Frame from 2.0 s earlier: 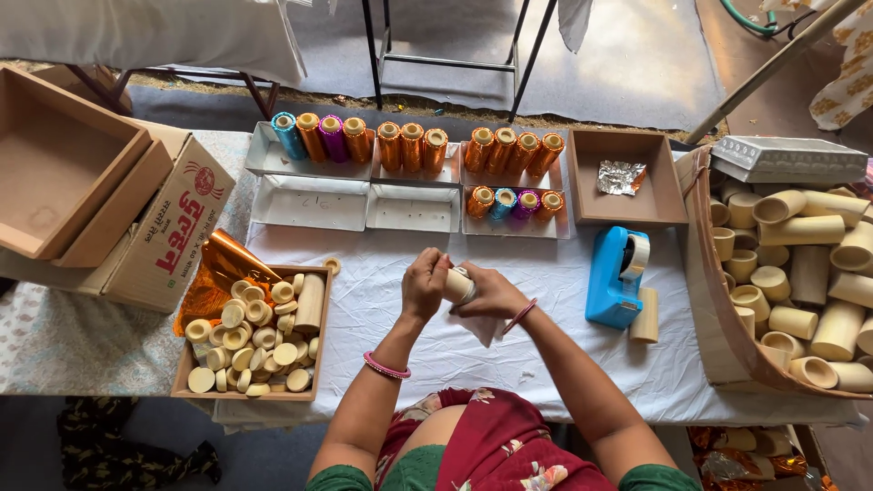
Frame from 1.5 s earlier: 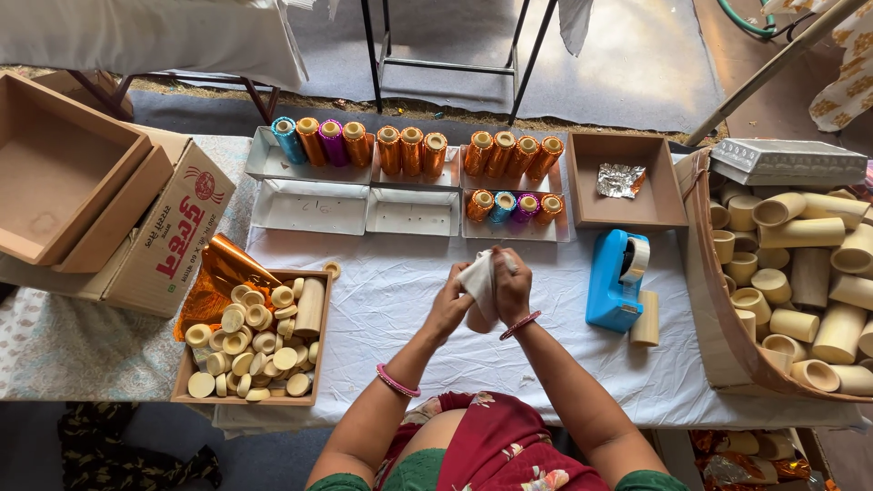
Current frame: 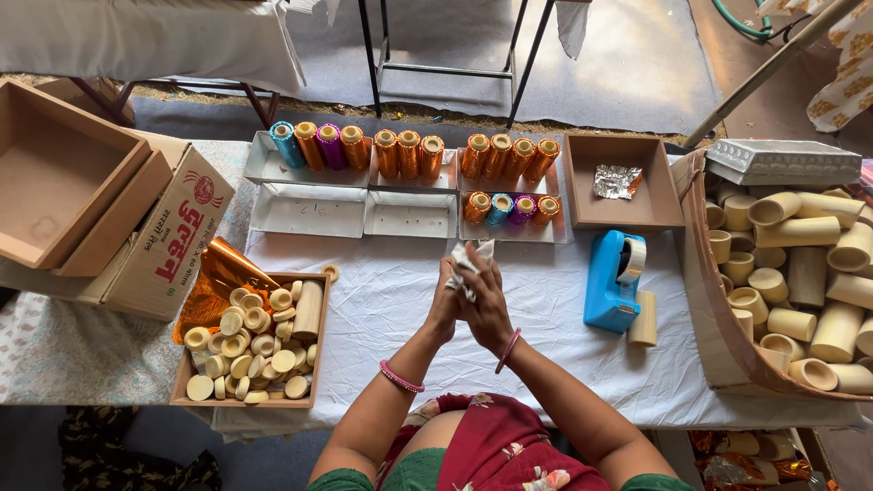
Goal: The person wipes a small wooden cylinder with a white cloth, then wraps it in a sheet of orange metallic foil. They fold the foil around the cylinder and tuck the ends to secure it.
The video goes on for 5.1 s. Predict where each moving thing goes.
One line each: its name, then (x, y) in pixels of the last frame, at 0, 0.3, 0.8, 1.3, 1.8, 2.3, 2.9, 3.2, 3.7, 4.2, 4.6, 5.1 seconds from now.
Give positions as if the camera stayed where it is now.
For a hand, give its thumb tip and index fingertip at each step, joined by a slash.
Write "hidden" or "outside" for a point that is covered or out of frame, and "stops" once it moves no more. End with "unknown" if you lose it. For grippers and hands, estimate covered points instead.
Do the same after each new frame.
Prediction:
small wooden cylinder: (458, 286) (459, 290) (452, 292) (460, 294) (471, 306) (464, 301) (457, 296) (461, 298) (465, 285) (464, 299) (457, 294) (466, 305)
white cloth: (467, 267) (500, 241) (459, 275) (468, 275) (478, 263) (481, 259) (458, 282) (471, 272) (452, 282) (467, 269) (459, 278) (477, 260)
left hand: (465, 268)/(465, 259) (461, 268)/(458, 267) (453, 267)/(459, 258) (458, 271)/(467, 266) (472, 275)/(480, 273) (461, 274)/(468, 270) (450, 275)/(467, 276) (453, 276)/(467, 276) (443, 278)/(465, 281) (463, 278)/(475, 275) (448, 278)/(465, 274) (459, 282)/(474, 283)
right hand: (459, 289)/(455, 266) (535, 223)/(507, 211) (445, 281)/(449, 247) (457, 270)/(455, 253) (492, 250)/(479, 248) (483, 261)/(487, 260) (448, 316)/(454, 298) (479, 283)/(474, 271) (443, 320)/(446, 301) (461, 287)/(461, 273) (447, 306)/(448, 285) (471, 275)/(468, 263)

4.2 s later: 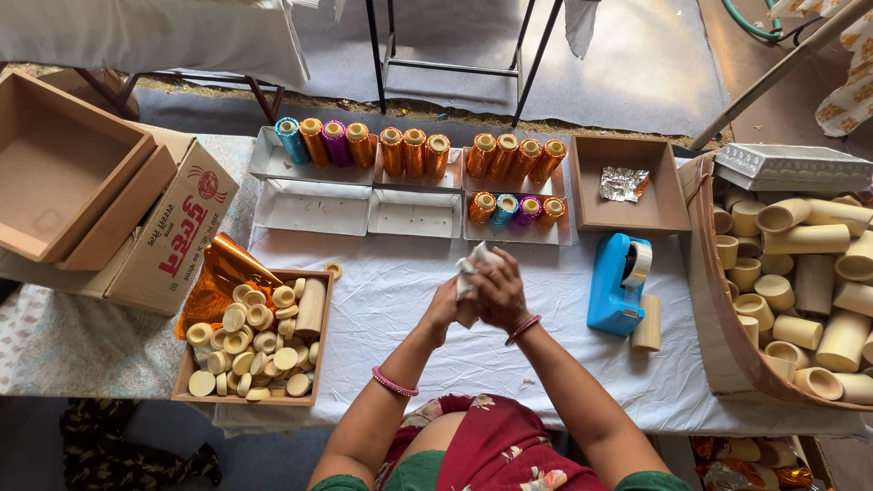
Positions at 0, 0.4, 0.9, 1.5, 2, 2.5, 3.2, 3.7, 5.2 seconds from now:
small wooden cylinder: (468, 299) (461, 293) (470, 304) (468, 280) (465, 293) (468, 291) (469, 284) (468, 279) (472, 303)
white cloth: (472, 269) (464, 277) (482, 259) (458, 280) (465, 275) (482, 292) (491, 262) (478, 278) (488, 273)
left hand: (468, 277)/(480, 274) (452, 277)/(470, 274) (463, 281)/(479, 283) (447, 275)/(467, 274) (457, 277)/(474, 284) (483, 299)/(476, 283) (478, 290)/(465, 259) (467, 270)/(458, 252) (490, 302)/(475, 287)
right hand: (465, 286)/(466, 272) (451, 306)/(453, 284) (475, 274)/(473, 262) (456, 308)/(448, 291) (453, 300)/(454, 279) (472, 259)/(471, 268) (474, 263)/(478, 255) (485, 260)/(479, 240) (472, 261)/(486, 262)

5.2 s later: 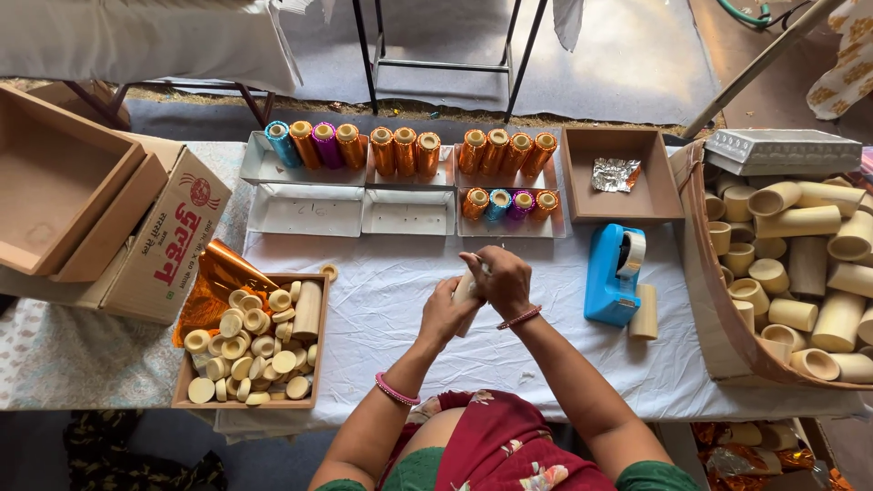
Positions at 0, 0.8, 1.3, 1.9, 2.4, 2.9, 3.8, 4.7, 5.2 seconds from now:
small wooden cylinder: (467, 300) (439, 269) (435, 269) (464, 290) (456, 273) (464, 281) (464, 303) (462, 299) (455, 289)
white cloth: (482, 270) (458, 273) (453, 288) (491, 263) (469, 277) (482, 252) (465, 266) (476, 251) (486, 251)
left hand: (484, 298)/(469, 284) (426, 258)/(422, 237) (420, 257)/(416, 249) (462, 278)/(471, 275) (471, 280)/(457, 268) (476, 299)/(460, 266) (462, 279)/(472, 269) (457, 268)/(467, 271) (445, 267)/(460, 268)
right hand: (465, 258)/(479, 259) (437, 298)/(442, 260) (443, 281)/(445, 255) (476, 257)/(486, 251) (465, 261)/(468, 236) (468, 265)/(468, 257) (479, 253)/(473, 240) (481, 250)/(470, 241) (479, 265)/(478, 258)

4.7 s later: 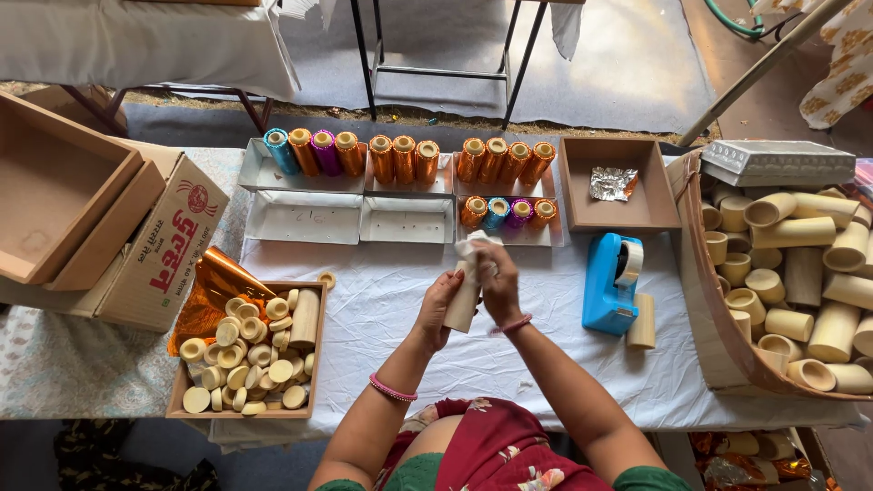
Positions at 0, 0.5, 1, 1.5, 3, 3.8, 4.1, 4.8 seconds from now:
small wooden cylinder: (462, 303) (456, 293) (461, 299) (472, 290) (432, 266) (443, 264) (448, 282) (449, 277)
white cloth: (476, 255) (486, 255) (474, 266) (478, 271) (441, 296) (469, 298) (465, 259) (470, 289)
left hand: (457, 272)/(467, 275) (446, 271)/(460, 272) (465, 282)/(464, 273) (488, 305)/(469, 271) (426, 254)/(418, 246) (431, 260)/(414, 249) (448, 276)/(451, 259) (463, 289)/(450, 256)
right hand: (481, 254)/(470, 246) (480, 269)/(478, 262) (467, 255)/(459, 260) (480, 251)/(460, 260) (451, 294)/(456, 262) (471, 282)/(462, 265) (452, 290)/(447, 263) (465, 267)/(456, 251)

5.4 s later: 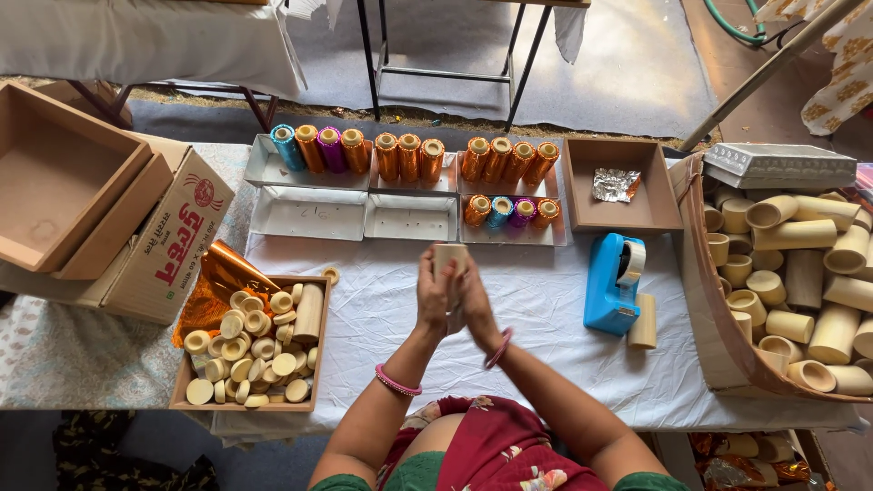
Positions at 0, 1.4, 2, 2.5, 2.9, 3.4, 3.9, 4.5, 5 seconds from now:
small wooden cylinder: (450, 270) (458, 284) (463, 276) (464, 288) (457, 288) (462, 294) (469, 301) (476, 288) (472, 304)
white cloth: (456, 307) (463, 266) (449, 278) (490, 245) (462, 271) (467, 266) (493, 283) (493, 296) (497, 256)
left hand: (449, 262)/(442, 247) (448, 265)/(468, 256) (437, 268)/(460, 266) (451, 266)/(468, 264) (449, 267)/(468, 266) (453, 276)/(470, 272) (484, 304)/(468, 284) (489, 290)/(470, 264) (467, 280)/(476, 268)
right hand: (465, 273)/(459, 251) (436, 320)/(441, 263) (431, 341)/(422, 285) (460, 280)/(476, 233) (434, 320)/(438, 269) (448, 304)/(445, 275) (470, 274)/(473, 273) (501, 249)/(467, 254) (478, 276)/(475, 247)

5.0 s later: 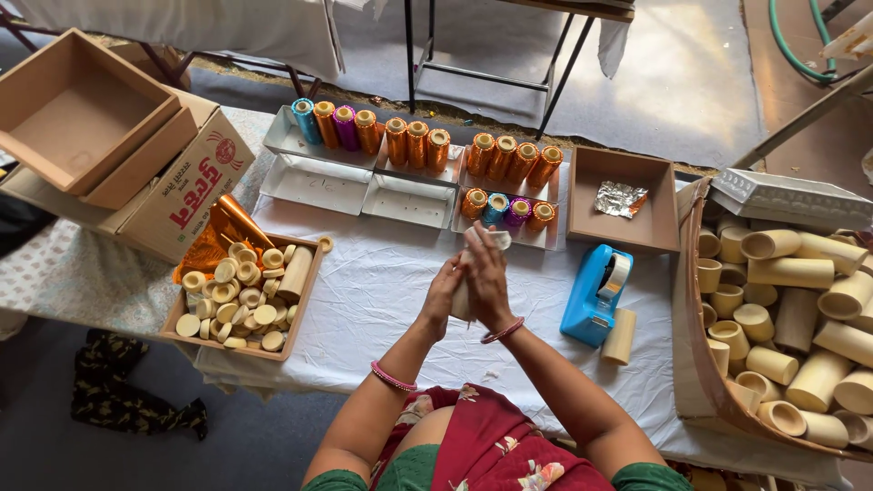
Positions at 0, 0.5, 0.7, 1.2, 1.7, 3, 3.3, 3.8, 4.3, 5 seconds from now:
small wooden cylinder: (462, 291) (463, 285) (458, 277) (458, 280) (462, 292) (443, 253) (442, 253) (433, 257) (462, 275) (461, 276)
white cloth: (487, 243) (475, 276) (471, 267) (473, 260) (482, 270) (470, 264) (474, 259) (458, 274) (486, 288) (469, 259)
left hand: (458, 266)/(469, 256) (472, 273)/(467, 254) (450, 258)/(457, 252) (451, 256)/(462, 260) (465, 270)/(468, 261) (430, 242)/(425, 239) (437, 247)/(426, 241) (428, 244)/(428, 240) (471, 292)/(468, 255) (458, 257)/(464, 247)
right hand: (467, 261)/(467, 233) (481, 248)/(465, 245) (474, 260)/(472, 239) (471, 257)/(473, 240) (490, 242)/(479, 252) (468, 275)/(464, 253) (471, 269)/(465, 251) (467, 278)/(458, 259) (476, 246)/(460, 259) (467, 256)/(466, 233)

